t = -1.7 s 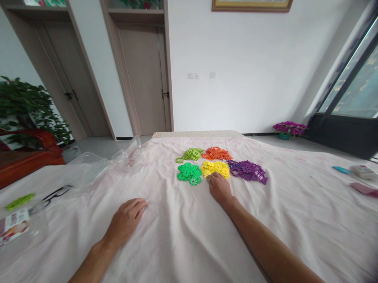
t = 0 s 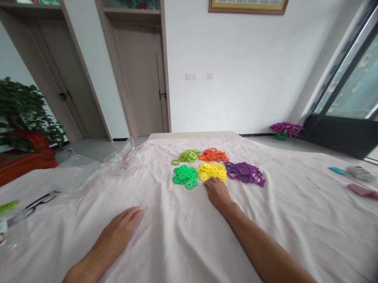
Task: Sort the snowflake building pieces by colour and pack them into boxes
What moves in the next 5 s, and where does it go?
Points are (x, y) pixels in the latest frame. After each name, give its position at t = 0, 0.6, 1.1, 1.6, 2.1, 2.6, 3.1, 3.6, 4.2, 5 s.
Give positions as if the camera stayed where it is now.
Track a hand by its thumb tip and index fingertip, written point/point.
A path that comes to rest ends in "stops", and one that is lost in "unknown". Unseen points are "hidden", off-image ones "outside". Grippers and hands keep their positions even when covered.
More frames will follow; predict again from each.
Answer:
left hand: (128, 226)/(144, 214) (124, 231)/(143, 216) (125, 231)/(143, 216) (121, 233)/(144, 218) (121, 233)/(144, 216) (124, 229)/(143, 215) (126, 228)/(144, 214) (125, 228)/(144, 215) stops

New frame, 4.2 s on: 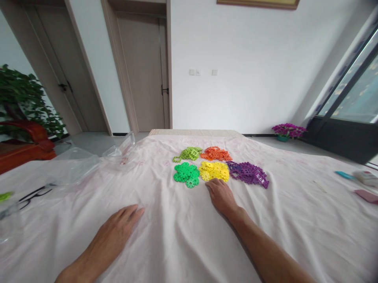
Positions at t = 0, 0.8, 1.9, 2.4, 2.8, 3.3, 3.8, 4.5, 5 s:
left hand: (123, 225)/(142, 211) (121, 227)/(143, 212) (123, 223)/(144, 210) (123, 224)/(144, 210) (125, 223)/(145, 209) (125, 223)/(145, 209) (124, 223)/(145, 209) (125, 210)/(135, 202) (123, 207)/(131, 202)

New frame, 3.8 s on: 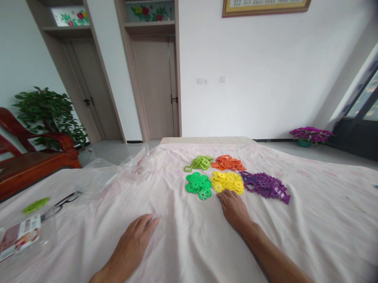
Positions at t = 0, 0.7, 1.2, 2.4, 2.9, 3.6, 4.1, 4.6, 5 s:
clear plastic box: (99, 175) (99, 175) (99, 175) (99, 175) (113, 184) (136, 199) (148, 197) (154, 196) (159, 196)
left hand: (140, 233)/(159, 220) (140, 220)/(149, 212) (139, 217)/(146, 212) (85, 175)/(55, 178) unknown

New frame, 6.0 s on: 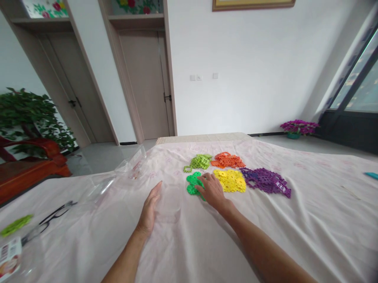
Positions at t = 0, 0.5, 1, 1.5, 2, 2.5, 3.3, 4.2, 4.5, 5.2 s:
first bunch of green snowflake pieces: hidden hidden hidden (197, 185) (170, 197) (170, 197) (170, 197) (170, 197) (170, 197) hidden
second bunch of green snowflake pieces: hidden hidden hidden hidden hidden hidden hidden (196, 184) (184, 185) (167, 202)
left hand: (157, 194)/(160, 184) (157, 196)/(154, 184) (154, 200)/(152, 184) (157, 195)/(157, 184) (157, 197)/(159, 184) stops
right hand: (197, 186)/(198, 180) (197, 188)/(197, 183) (195, 184)/(193, 180) (194, 185)/(196, 184) (192, 183)/(190, 182) (189, 193)/(188, 190) (192, 182)/(186, 178) (196, 179)/(193, 180) (190, 182)/(185, 178) (194, 184)/(196, 181)

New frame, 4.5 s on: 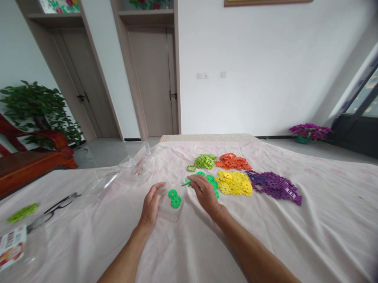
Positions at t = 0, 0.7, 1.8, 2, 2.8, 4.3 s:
second bunch of green snowflake pieces: (187, 184) (169, 200) hidden hidden hidden hidden
third bunch of green snowflake pieces: hidden (201, 181) (194, 173) (186, 182) (174, 189) hidden
fourth bunch of green snowflake pieces: hidden hidden hidden hidden (193, 176) (176, 187)
right hand: (194, 182)/(189, 178) (198, 185)/(200, 181) (197, 173)/(199, 171) (194, 174)/(194, 172) (193, 179)/(193, 182) (197, 174)/(196, 175)

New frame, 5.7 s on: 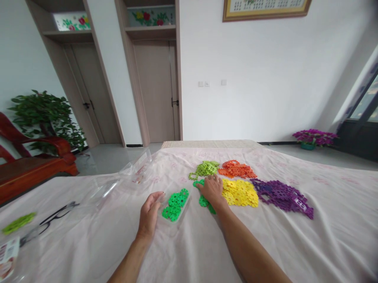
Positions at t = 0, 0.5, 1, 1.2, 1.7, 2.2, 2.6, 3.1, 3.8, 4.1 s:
sixth bunch of green snowflake pieces: (200, 184) (200, 183) (175, 199) hidden hidden hidden hidden hidden hidden hidden
seventh bunch of green snowflake pieces: hidden hidden hidden (211, 189) (211, 189) (210, 189) (201, 178) (176, 201) hidden hidden
right hand: (198, 183)/(204, 182) (202, 185)/(202, 180) (192, 180)/(191, 174) (208, 183)/(206, 176) (211, 197)/(208, 187) (211, 190)/(211, 188) (200, 180)/(202, 180) (198, 188)/(196, 183) (206, 205)/(202, 198) (206, 201)/(203, 198)

